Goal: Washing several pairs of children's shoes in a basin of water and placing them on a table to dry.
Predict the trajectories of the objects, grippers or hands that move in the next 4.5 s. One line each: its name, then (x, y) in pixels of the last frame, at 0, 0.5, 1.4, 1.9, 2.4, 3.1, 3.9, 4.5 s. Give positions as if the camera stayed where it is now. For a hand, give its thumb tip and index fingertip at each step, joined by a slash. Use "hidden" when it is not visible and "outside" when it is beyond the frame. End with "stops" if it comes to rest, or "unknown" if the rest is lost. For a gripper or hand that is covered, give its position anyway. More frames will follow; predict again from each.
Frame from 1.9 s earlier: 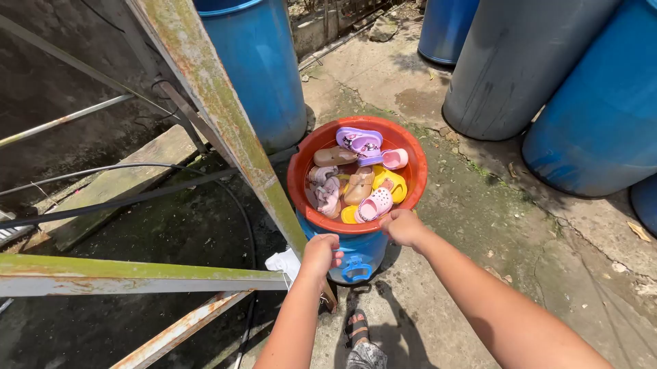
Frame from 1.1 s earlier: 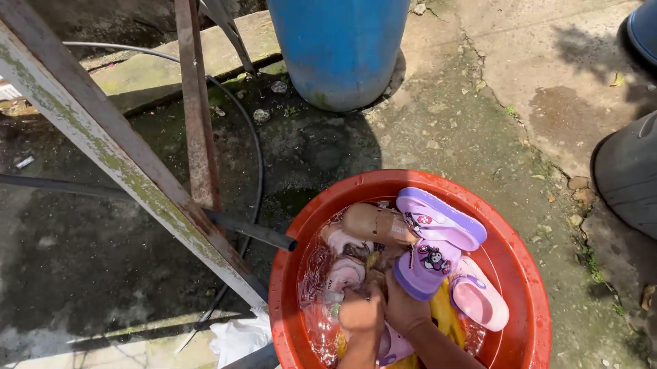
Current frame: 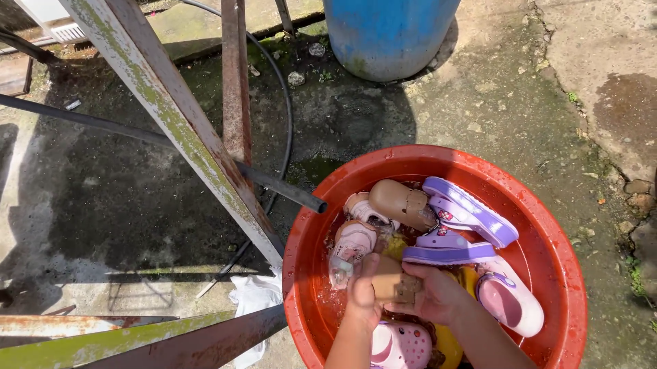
brown child's clog: (392, 284) (395, 269) (392, 278) (393, 284) (393, 279) (371, 268) (424, 328) (424, 328)
brown child's clog: (402, 204) (402, 204) (402, 204) (402, 204) (402, 204) (402, 204) (399, 216) (412, 238)
left hand: (376, 258)/(378, 259) (370, 276)/(370, 269) (374, 245)/(376, 247) (376, 267)/(360, 248) (377, 259)/(371, 248) (358, 257)/(356, 258) (380, 215)/(360, 203) (401, 201)/(389, 207)
right hand: (406, 270)/(396, 274) (397, 278)/(405, 267) (389, 298)/(387, 296) (392, 305)/(381, 297) (384, 288)/(375, 286) (369, 281)/(387, 266) (395, 223)/(413, 224) (409, 261)/(412, 263)

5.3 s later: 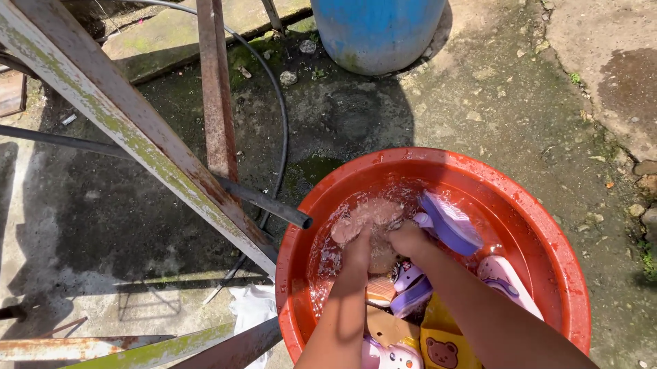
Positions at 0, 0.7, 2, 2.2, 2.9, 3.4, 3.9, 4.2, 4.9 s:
brown child's clog: (392, 327) (392, 327) (392, 327) (392, 327) (392, 327) (392, 327) (392, 327) (392, 327) (352, 347)
brown child's clog: (381, 252) (383, 243) (358, 245) (366, 245) (368, 259) (357, 279) (367, 248) (365, 253) (319, 295)
left hand: (377, 223)/(359, 243) (375, 224)/(364, 245) (359, 246)/(340, 243) (363, 239)/(358, 249) (346, 237)/(337, 232) (347, 243)/(329, 226) (349, 234)/(348, 239) (346, 242)/(343, 249) (346, 241)/(331, 224)
right hand: (384, 241)/(390, 238) (372, 221)/(389, 217) (358, 232)/(375, 240) (372, 232)/(381, 234) (352, 235)/(359, 239) (392, 224)/(391, 228) (375, 229)/(385, 227) (376, 232)/(381, 226) (388, 302)/(377, 278)

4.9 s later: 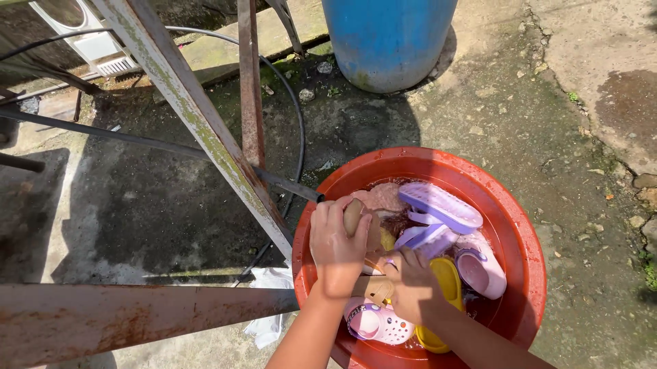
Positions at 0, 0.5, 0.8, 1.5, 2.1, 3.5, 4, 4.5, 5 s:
brown child's clog: (376, 289) (407, 265) (401, 280) (418, 254) (461, 230) outside outside outside outside
brown child's clog: (359, 223) (351, 240) (366, 266) (356, 237) (426, 218) outside outside outside outside
left hand: (366, 218)/(354, 202) (339, 221)/(337, 206) (353, 251)/(349, 236) (352, 249)/(327, 236) (410, 206)/(400, 193) outside outside outside outside
right hand: (399, 288)/(390, 264) (418, 275)/(410, 254) (419, 279)/(421, 274) (417, 270)/(423, 254) (434, 219)/(422, 188) outside outside outside outside

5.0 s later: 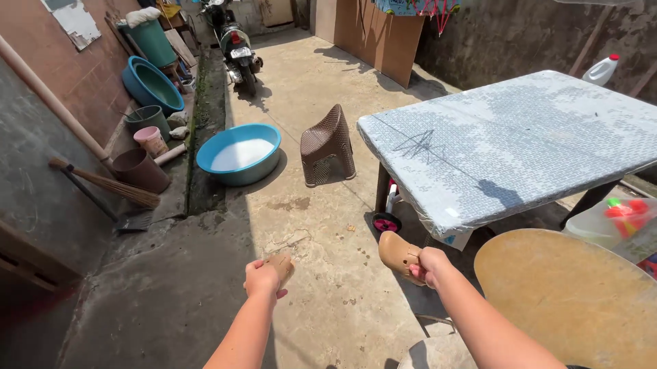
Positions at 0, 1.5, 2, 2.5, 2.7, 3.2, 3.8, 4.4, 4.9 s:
brown child's clog: (401, 256) (440, 147) (472, 144) hidden hidden hidden hidden hidden hidden
brown child's clog: (277, 269) (426, 160) (426, 160) hidden hidden hidden hidden hidden hidden
left hand: (282, 265)/(263, 261) (438, 192)/(437, 195) outside outside unknown
right hand: (422, 252)/(421, 256) (468, 228)/(472, 225) outside outside unknown

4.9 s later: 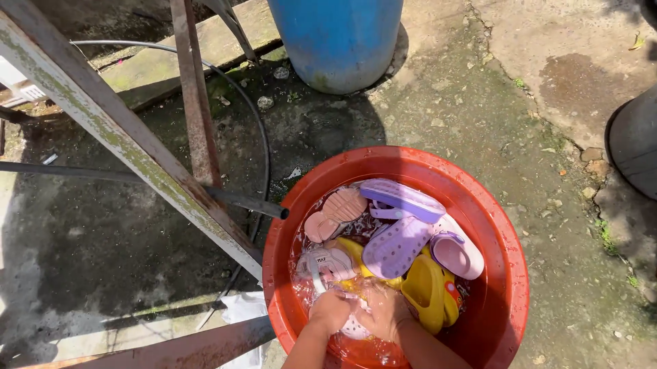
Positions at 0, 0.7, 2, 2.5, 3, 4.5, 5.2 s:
pink clog with purple strap: (353, 316) (339, 311) (362, 294) (362, 294) (361, 285) (362, 291) (346, 246)
pink clog with purple strap: (456, 249) (421, 239) (388, 269) (394, 282) (405, 296) (388, 296) (413, 257)
left hand: (352, 303)/(345, 303) (323, 291)/(339, 286) (368, 270)/(367, 282) (373, 303)/(355, 293) (361, 263)/(363, 261) (374, 270)/(363, 274) (338, 223)/(354, 239)
right hand: (360, 307)/(363, 285) (431, 235)/(430, 233) (384, 292)/(386, 289) (390, 304)/(387, 294) (380, 285)/(391, 291) (388, 283)/(378, 280) (413, 234)/(403, 237)

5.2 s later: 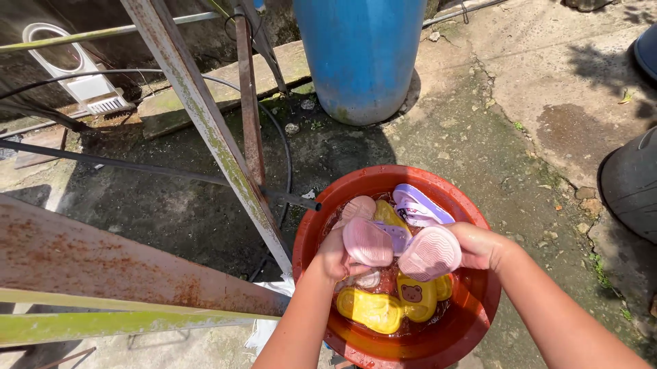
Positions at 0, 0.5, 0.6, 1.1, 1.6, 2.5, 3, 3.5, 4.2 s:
pink clog with purple strap: (368, 243) (364, 292) (364, 291) (363, 304) (364, 289) (389, 221) (371, 262) (310, 310) outside
pink clog with purple strap: (430, 253) (395, 299) (394, 300) (391, 302) (390, 293) (475, 222) (458, 225) (381, 245) outside
left hand: (363, 220)/(376, 236) (358, 292)/(355, 290) (363, 291)/(360, 295) (373, 294)/(372, 290) (373, 280)/(350, 276) (366, 206)/(394, 213) (351, 252)/(367, 252) (292, 321)/(307, 301) outside
right hand: (429, 236)/(420, 240) (387, 288)/(396, 281) (393, 287)/(398, 284) (392, 297)/(392, 291) (383, 277)/(388, 282) (502, 209)/(472, 206) (480, 217)/(457, 217) (392, 232)/(373, 234) outside

